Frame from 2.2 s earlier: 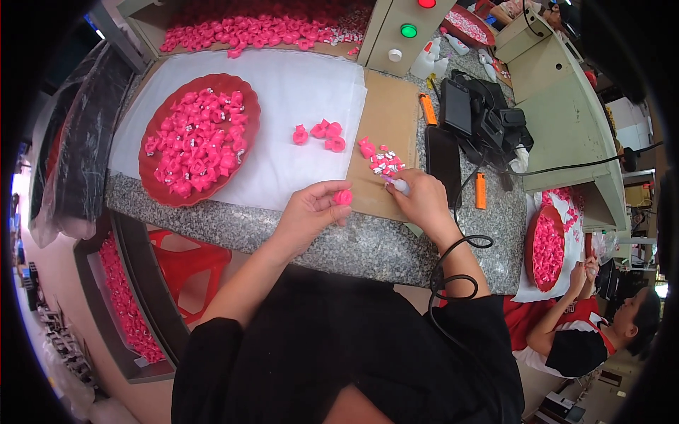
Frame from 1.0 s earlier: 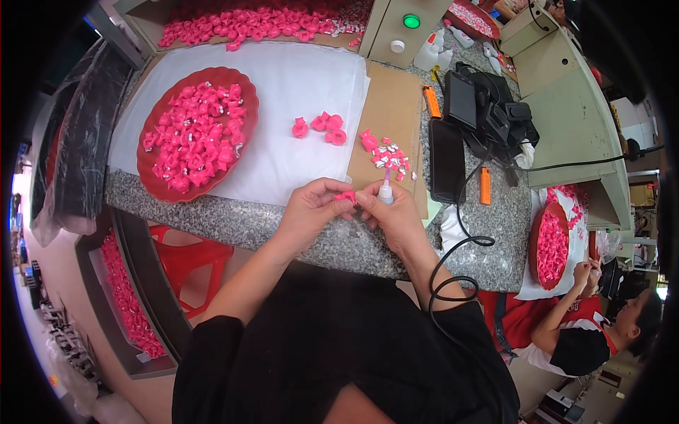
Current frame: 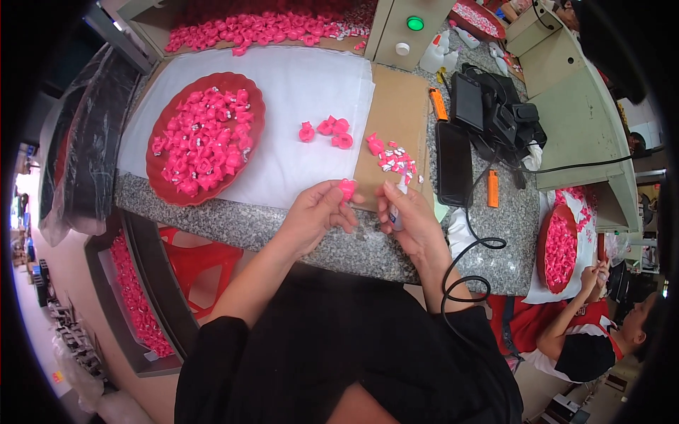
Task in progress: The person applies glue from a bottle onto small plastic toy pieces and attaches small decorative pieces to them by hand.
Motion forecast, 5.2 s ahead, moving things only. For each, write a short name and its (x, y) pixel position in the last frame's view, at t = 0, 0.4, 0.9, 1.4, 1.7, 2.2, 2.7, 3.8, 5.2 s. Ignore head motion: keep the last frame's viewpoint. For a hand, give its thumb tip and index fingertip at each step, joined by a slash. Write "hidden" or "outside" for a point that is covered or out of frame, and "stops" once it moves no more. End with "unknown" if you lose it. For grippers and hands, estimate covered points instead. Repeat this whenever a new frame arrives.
small translucent glue bottle: (398, 206) (404, 206) (421, 188) (419, 187) (416, 196) (401, 210) hidden (412, 201) (410, 199)
pink plastic toy piece: (375, 144) (375, 144) (360, 165) (345, 187) (345, 186) (343, 188) (344, 187) (348, 193) (347, 198)
left hand: (346, 195)/(357, 186) (211, 139)/(198, 124) (370, 156)/(379, 146) (355, 202)/(354, 183) (355, 199)/(349, 184) (350, 197)/(346, 186) (352, 197)/(346, 187) (346, 204)/(356, 187) (348, 208)/(357, 195)
right hand: (388, 183)/(380, 196) (409, 185)/(393, 191) (434, 179)/(422, 171) (427, 185)/(420, 176) (415, 196)/(418, 185) (388, 215)/(404, 201) unknown

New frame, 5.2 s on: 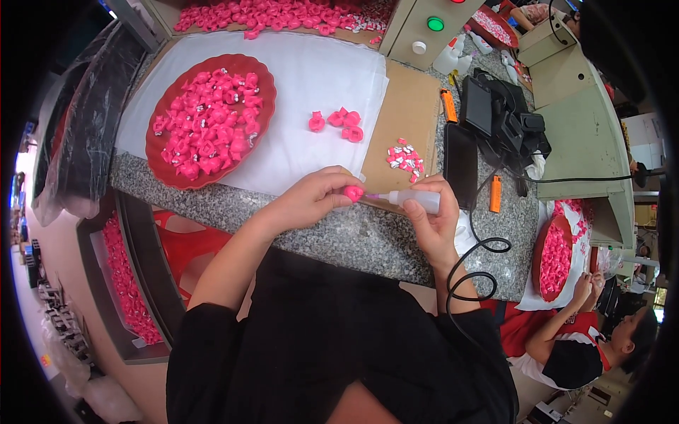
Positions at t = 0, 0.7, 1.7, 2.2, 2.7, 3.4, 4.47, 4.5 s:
small translucent glue bottle: (417, 199) (454, 194) (422, 194) (407, 205) (400, 203) (392, 201) (402, 192) (403, 192)
tiny pink-and-white decorative piece: hidden hidden (391, 189) (378, 192) hidden hidden hidden hidden
left hand: (353, 203)/(363, 191) (370, 207)/(365, 194) (369, 202)/(372, 185) (368, 199)/(371, 187) (366, 203)/(370, 191) (369, 207)/(372, 191) (319, 133)/(321, 120) (323, 137)/(325, 125)
right hand: (406, 203)/(417, 192) (454, 185)/(453, 180) (397, 194)/(398, 193) (383, 200)/(382, 197) (381, 198)/(379, 201) (378, 194)/(373, 200) (413, 186)/(402, 178) (414, 186)/(403, 177)

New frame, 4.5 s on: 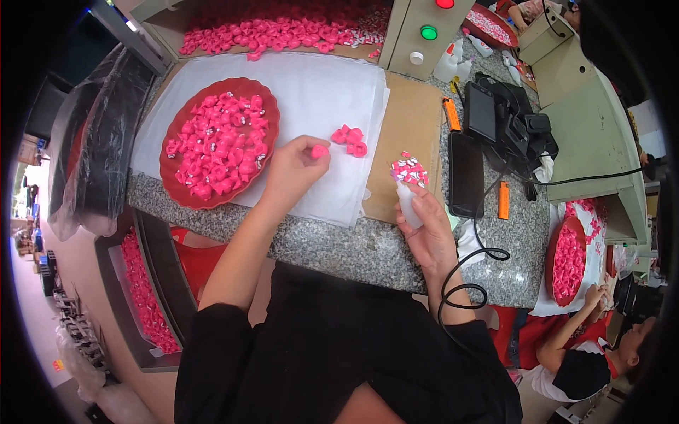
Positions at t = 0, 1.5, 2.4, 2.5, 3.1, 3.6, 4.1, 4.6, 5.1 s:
small translucent glue bottle: (408, 205) (409, 221) (418, 214) (418, 214) (420, 207) (419, 207) (446, 196) (436, 191) (417, 205)
pink plastic toy piece: (318, 152) (356, 195) (356, 196) (357, 197) (359, 207) (360, 209) (356, 203) (367, 204) (370, 208)
left hand: (328, 155)/(329, 143) (359, 203)/(362, 191) (354, 205)/(362, 190) (355, 205)/(363, 191) (359, 213)/(374, 201) (358, 216)/(373, 203) (363, 213)/(358, 204) (371, 213)/(364, 203) (369, 211)/(378, 199)
right hand: (418, 198)/(408, 190) (397, 226)/(413, 211) (407, 217)/(418, 206) (409, 216)/(419, 205) (411, 209)/(418, 199) (409, 209)/(418, 199) (448, 195)/(450, 189) (418, 192)/(434, 196) (394, 207)/(392, 207)

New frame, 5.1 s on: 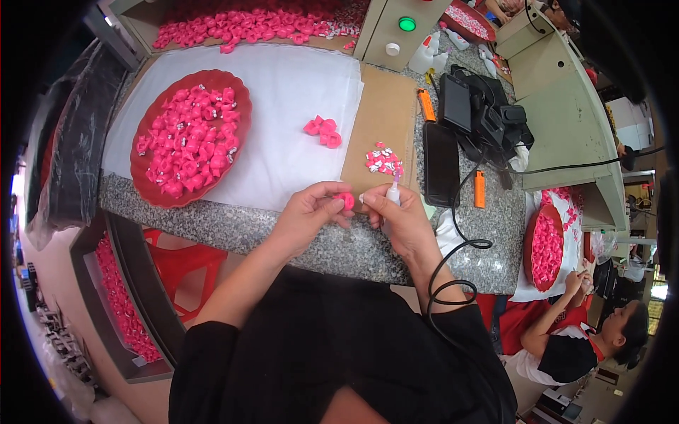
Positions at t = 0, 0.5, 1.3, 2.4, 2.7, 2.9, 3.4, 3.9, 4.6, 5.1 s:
small translucent glue bottle: (393, 196) (382, 203) (374, 207) (381, 215) (380, 214) (379, 209) (403, 190) (406, 197) (390, 211) (392, 209)
pink plastic toy piece: (313, 127) (313, 127) (313, 127) (313, 127) (312, 127) (303, 140) (340, 187) (336, 190) (331, 189) (330, 190)
left hand: (344, 203)/(353, 190) (346, 205)/(353, 195) (345, 212)/(351, 200) (276, 146)/(270, 119) (312, 139)/(315, 120) (306, 151)/(306, 138) (342, 197)/(345, 184) (344, 198)/(342, 183) (339, 201)/(334, 186) (338, 202)/(331, 187)
right hand: (370, 198)/(368, 198) (359, 205)/(360, 205) (353, 205)/(352, 207) (374, 187)/(366, 201) (379, 189)/(366, 199) (382, 188)/(367, 192) (397, 191)/(396, 177) (404, 196)/(407, 187) (378, 213)/(394, 201) (379, 211)/(395, 201)

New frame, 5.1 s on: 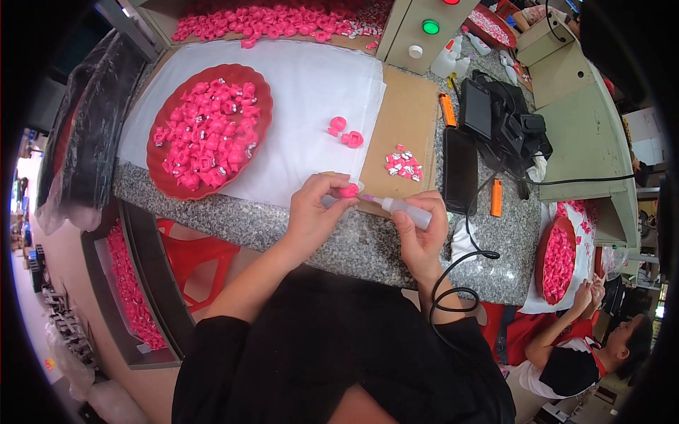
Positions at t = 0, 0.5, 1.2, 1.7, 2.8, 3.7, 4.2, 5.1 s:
small translucent glue bottle: (408, 213) (412, 209) (414, 204) (428, 198) (445, 179) (404, 203) (395, 211) (394, 217)
pink plastic toy piece: (348, 191) (349, 190) (352, 196) (350, 195) (357, 193) (360, 200) (360, 203) hidden
left hand: (355, 203)/(349, 187) (346, 201)/(353, 184) (349, 203)/(359, 189) (348, 202)/(358, 187) (361, 204)/(357, 194) (365, 207)/(369, 193) (363, 209)/(368, 196) (230, 144)/(216, 127)
right hand: (396, 214)/(412, 205) (401, 210)/(415, 202) (401, 205)/(414, 199) (422, 197)/(427, 191) (429, 177)/(435, 179) (379, 205)/(378, 203) (376, 204)/(374, 205) (395, 195)/(387, 201)

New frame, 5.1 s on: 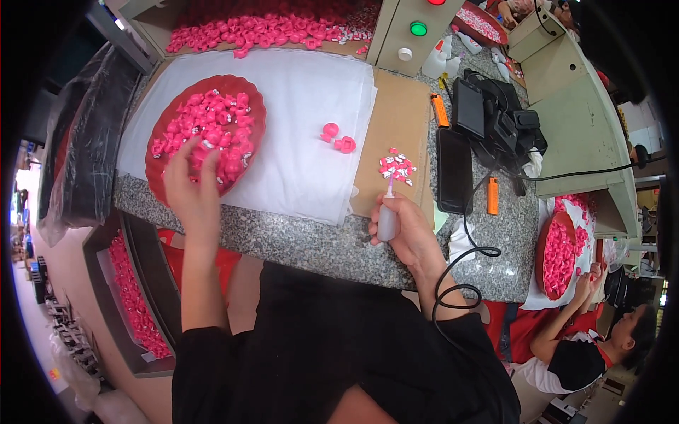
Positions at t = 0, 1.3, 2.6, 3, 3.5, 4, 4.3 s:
small translucent glue bottle: (387, 219) (393, 216) (393, 213) (396, 212) (394, 212) (394, 212) (402, 211)
pink plastic toy piece: (345, 145) (332, 192) (334, 196) (337, 200) stops
left hand: (223, 156)/(209, 140) (340, 203)/(336, 188) (334, 206)/(340, 190) (334, 206)/(345, 193) stops
right hand: (387, 198)/(380, 204) (381, 221)/(397, 207) (382, 216)/(398, 204) (385, 215)/(399, 202) (383, 215)/(395, 203) (383, 214)/(396, 205) (393, 212)/(404, 199)

